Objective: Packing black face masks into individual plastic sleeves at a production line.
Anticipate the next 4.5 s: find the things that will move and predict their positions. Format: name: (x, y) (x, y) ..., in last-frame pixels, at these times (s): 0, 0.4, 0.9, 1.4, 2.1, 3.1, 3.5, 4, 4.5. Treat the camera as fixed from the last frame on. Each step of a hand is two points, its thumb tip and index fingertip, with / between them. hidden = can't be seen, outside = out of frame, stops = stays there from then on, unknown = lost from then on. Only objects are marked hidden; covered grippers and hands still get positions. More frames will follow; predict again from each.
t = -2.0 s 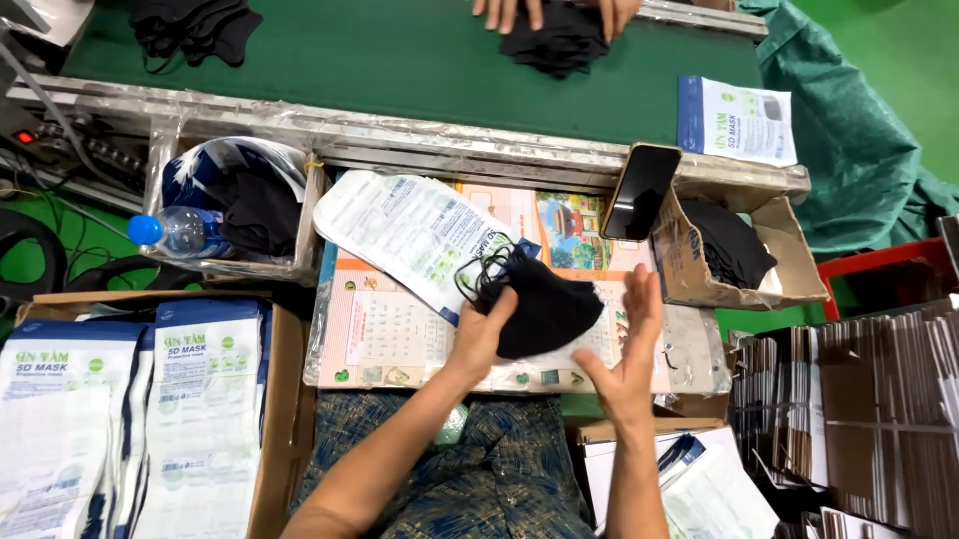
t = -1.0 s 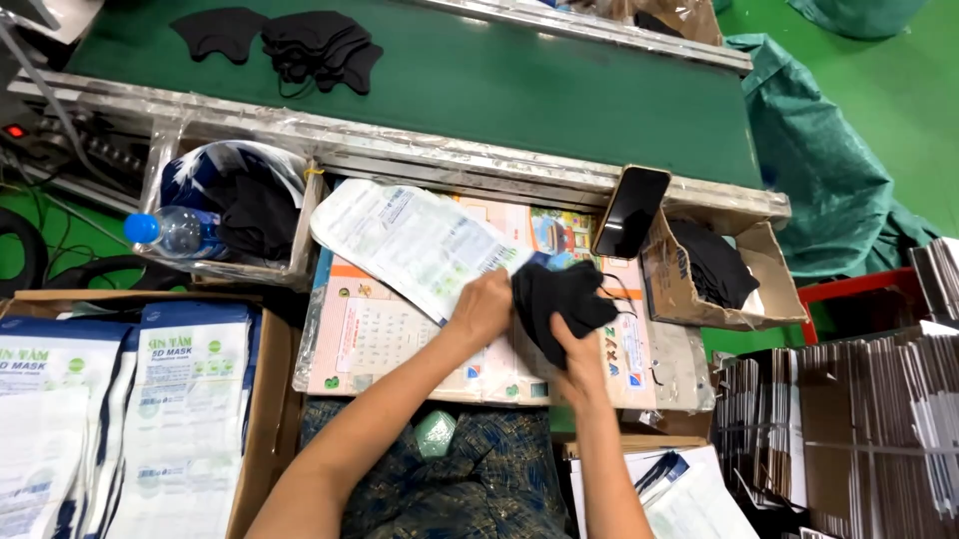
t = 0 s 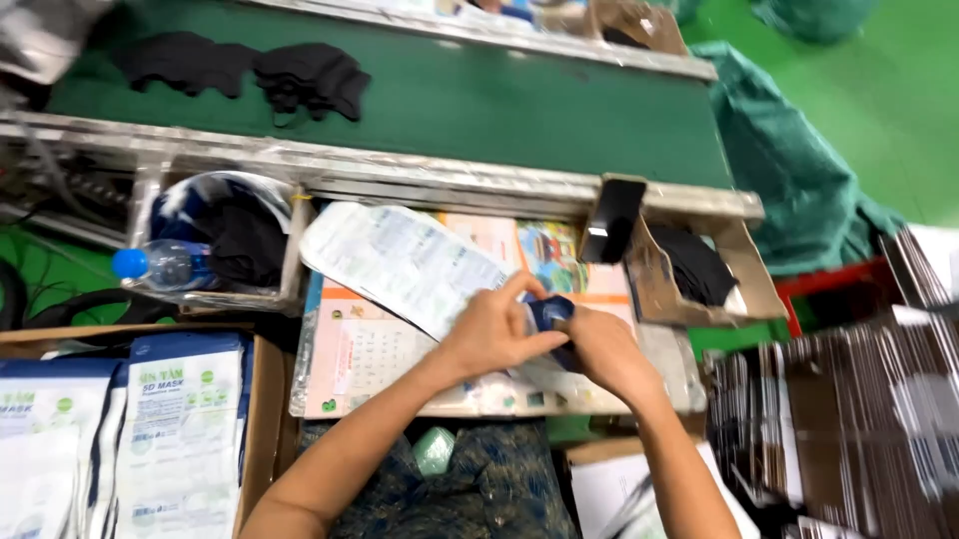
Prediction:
white and blue mask sleeve: (524, 332) (513, 340) (530, 310) (593, 120) (650, 96) stops
stack of black masks: (312, 79) (312, 79) (312, 79) (312, 79) (504, 227) (652, 322) (749, 463) (546, 312) (555, 360)
left hand: (555, 344)/(542, 305) (532, 331)/(531, 302) (538, 298)/(529, 294) (411, 101)/(363, 37) (478, 232)/(487, 215) (458, 321)/(469, 292) (507, 335)/(497, 290) (531, 346)/(521, 334) (530, 375)/(544, 327)
right hand: (567, 346)/(563, 333) (552, 341)/(545, 326) (554, 298)/(564, 298) (649, 153)/(633, 172) (556, 207)/(563, 162) (667, 337)/(690, 315) (710, 377)/(709, 348) (576, 340)/(629, 309) (550, 369)/(569, 312)

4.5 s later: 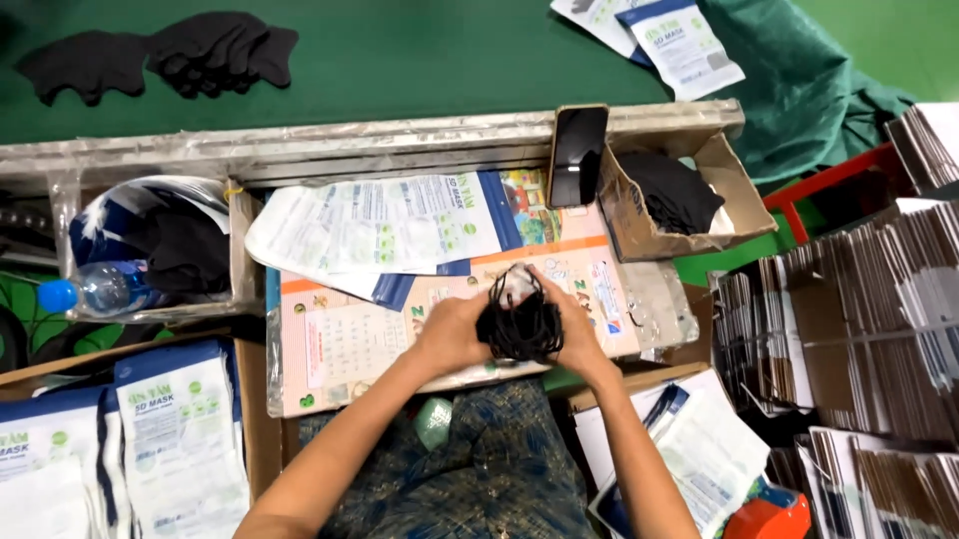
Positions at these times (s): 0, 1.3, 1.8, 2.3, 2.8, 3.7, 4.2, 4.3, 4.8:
stack of black masks: (520, 322) (562, 275) (538, 296) hidden hidden hidden hidden hidden hidden
white and blue mask sleeve: (442, 220) (474, 246) (494, 264) (503, 319) (510, 308) (503, 90) (594, 73) stops
white and blue mask sleeve: hidden (374, 233) (374, 233) (374, 233) (374, 233) (374, 233) (358, 234) (330, 248) (363, 262)
left hand: (497, 342)/(505, 290) (510, 277)/(512, 274) (540, 293)/(529, 234) (527, 308)/(524, 271) (524, 291)/(520, 280) (310, 153)/(301, 127) (291, 270)/(261, 241) (303, 316)/(261, 291) (301, 108)/(197, 30)
right hand: (517, 332)/(528, 268) (549, 287)/(556, 269) (549, 308)/(548, 283) (554, 318)/(551, 297) (543, 292)/(549, 291) (535, 152)/(539, 137) (402, 281)/(398, 230) (386, 304)/(382, 258) (436, 308)/(424, 283)

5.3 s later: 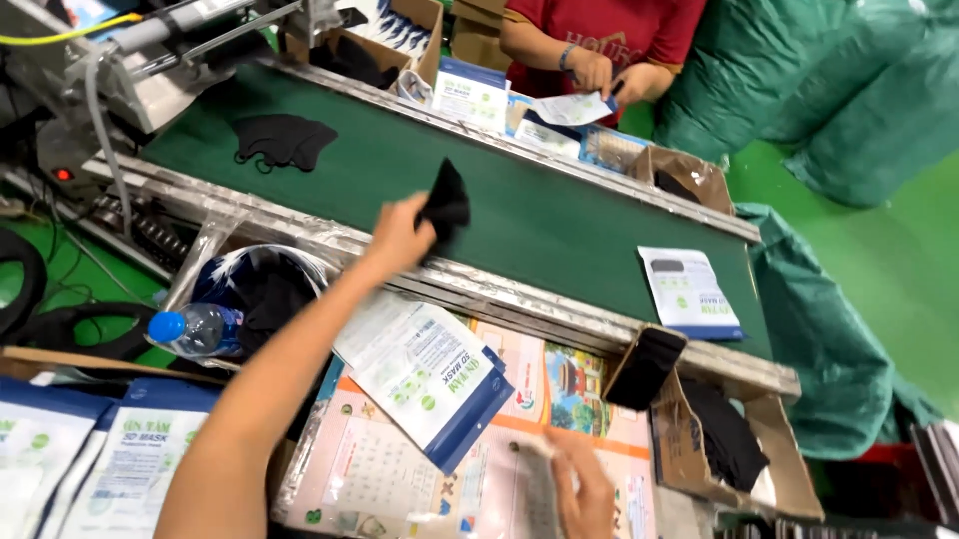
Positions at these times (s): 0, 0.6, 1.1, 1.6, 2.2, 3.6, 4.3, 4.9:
stack of black masks: (444, 207) outside (600, 488) outside outside (588, 494) hidden hidden
white and blue mask sleeve: (435, 382) (435, 382) (435, 382) (435, 382) (435, 382) (501, 438) (544, 471) (547, 481)
left hand: (428, 222)/(430, 196) (463, 414)/(493, 396) (566, 498)/(561, 467) (539, 523)/(549, 458) outside/(568, 531) (532, 424)/(550, 380) (568, 469)/(568, 435) (579, 508)/(586, 475)
right hand: (559, 458)/(556, 435) (658, 536)/(656, 468) (605, 490)/(616, 472) (538, 522)/(572, 464) (526, 533)/(547, 465) (556, 461)/(584, 432) (577, 508)/(575, 489) (579, 506)/(583, 491)

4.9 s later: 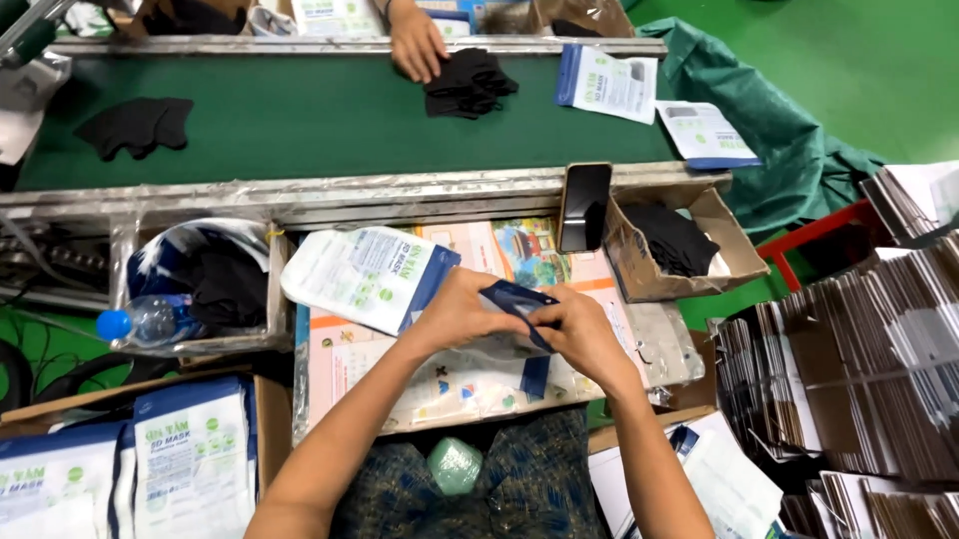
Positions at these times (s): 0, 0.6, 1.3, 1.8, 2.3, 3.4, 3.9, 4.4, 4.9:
white and blue mask sleeve: (498, 329) (515, 338) (516, 333) (508, 329) (541, 297) (703, 42) (703, 42) (703, 42) hidden
stack of black masks: (670, 238) (670, 238) (670, 238) (670, 238) (670, 238) (670, 238) (660, 218) (594, 280) (536, 327)
white and blue mask sleeve: (494, 371) (494, 371) (494, 371) (494, 371) (494, 371) (426, 287) (471, 279) stops
left hand: (520, 333)/(521, 306) (501, 393)/(514, 302) (499, 383)/(512, 298) (517, 351)/(519, 324) (503, 309)/(507, 305) (469, 297)/(466, 265) (475, 299)/(477, 265) (537, 300)/(570, 260) (534, 371)/(510, 291)
right hand: (530, 337)/(530, 324) (525, 397)/(535, 332) (525, 387)/(530, 317) (537, 352)/(525, 325) (550, 325)/(560, 300) (685, 213)/(718, 219) (653, 227)/(705, 205) (597, 298)/(614, 248) (535, 366)/(550, 325)

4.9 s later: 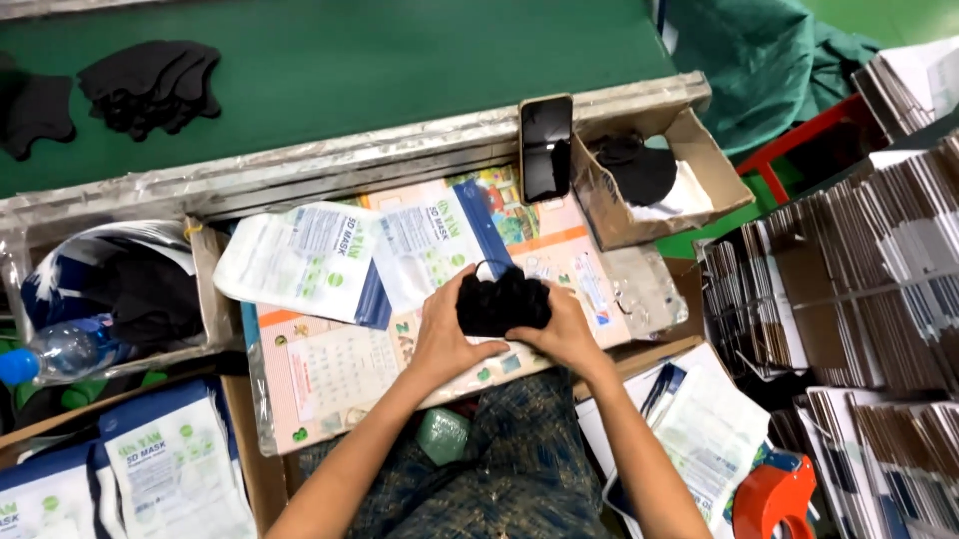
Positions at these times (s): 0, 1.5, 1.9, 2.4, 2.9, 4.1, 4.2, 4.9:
stack of black masks: (502, 302) (493, 311) (482, 314) (540, 325) (548, 314) (530, 321) (523, 325) hidden
white and blue mask sleeve: (442, 240) (442, 240) (442, 240) (442, 240) (439, 258) (526, 336) (517, 340) (494, 344)
left hand: (506, 346)/(470, 264) (420, 293)/(464, 287) (495, 332)/(490, 313) (521, 336)/(530, 315) (504, 283)/(494, 271) (504, 332)/(505, 288) (497, 338)/(476, 245) (492, 328)/(488, 305)
right hand: (510, 336)/(523, 290) (558, 274)/(557, 247) (520, 333)/(553, 260) (529, 341)/(524, 288) (579, 303)/(584, 287) (556, 342)/(551, 324) (554, 346)/(545, 325) (526, 322)/(516, 310)

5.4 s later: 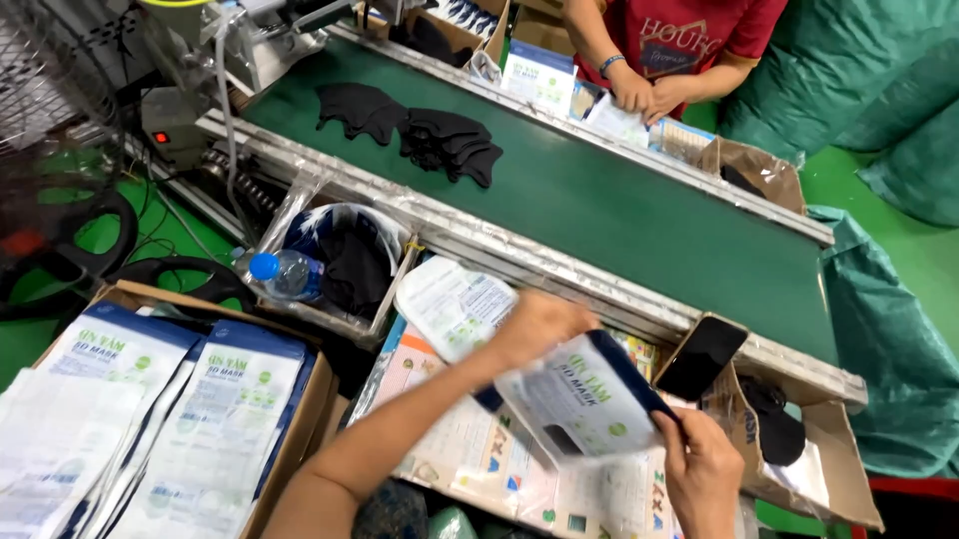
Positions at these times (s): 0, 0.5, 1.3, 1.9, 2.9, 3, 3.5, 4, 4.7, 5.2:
white and blue mask sleeve: (584, 397) (742, 249) stops
stack of black masks: (450, 145) (457, 133) (648, 404) (669, 410) (620, 490) (611, 478) (639, 434) (629, 412) hidden hidden
white and blue mask sleeve: (462, 314) (462, 314) (462, 314) (462, 314) (462, 314) (462, 314) (489, 323) (539, 377) (572, 450) (610, 427)
left hand: (589, 322)/(589, 329) (498, 181)/(471, 112) (574, 375)/(580, 353) (604, 464)/(617, 403) (555, 480)/(597, 470) (562, 487)/(572, 484) (533, 353)/(526, 346) (558, 352)/(556, 350) (618, 485)/(635, 424) (618, 417)/(618, 406)
right hand: (658, 415)/(667, 412) (726, 360)/(764, 341) (640, 403)/(645, 366) (643, 430)/(661, 415) (558, 459)/(620, 396) (545, 473)/(571, 404) (596, 440)/(611, 420) (585, 397)/(608, 383) (606, 459)/(611, 449) (633, 432)/(637, 410)

